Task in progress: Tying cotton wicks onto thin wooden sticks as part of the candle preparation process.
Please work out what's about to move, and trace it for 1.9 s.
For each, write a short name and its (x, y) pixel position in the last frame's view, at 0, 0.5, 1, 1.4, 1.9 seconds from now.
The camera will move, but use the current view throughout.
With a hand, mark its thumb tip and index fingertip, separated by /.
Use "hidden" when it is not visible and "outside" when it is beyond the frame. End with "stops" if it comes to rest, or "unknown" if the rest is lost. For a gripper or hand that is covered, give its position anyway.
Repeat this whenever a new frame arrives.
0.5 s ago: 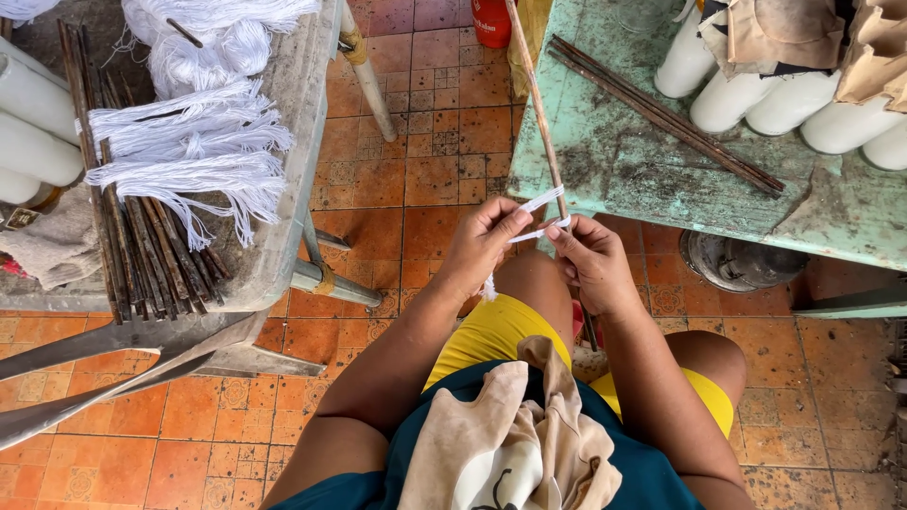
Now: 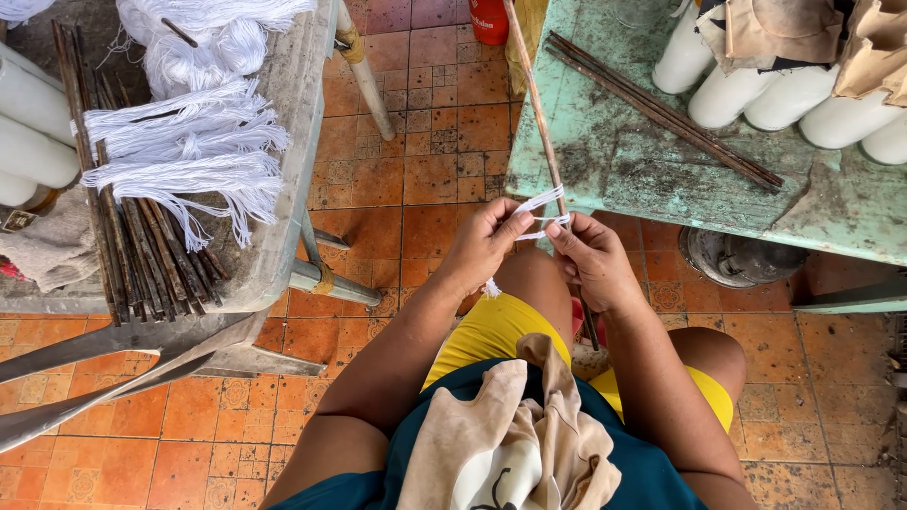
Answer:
left hand: (529, 214)/(532, 223) (535, 222)/(534, 231) (532, 224)/(534, 233) (540, 230)/(537, 237) (538, 231)/(537, 237)

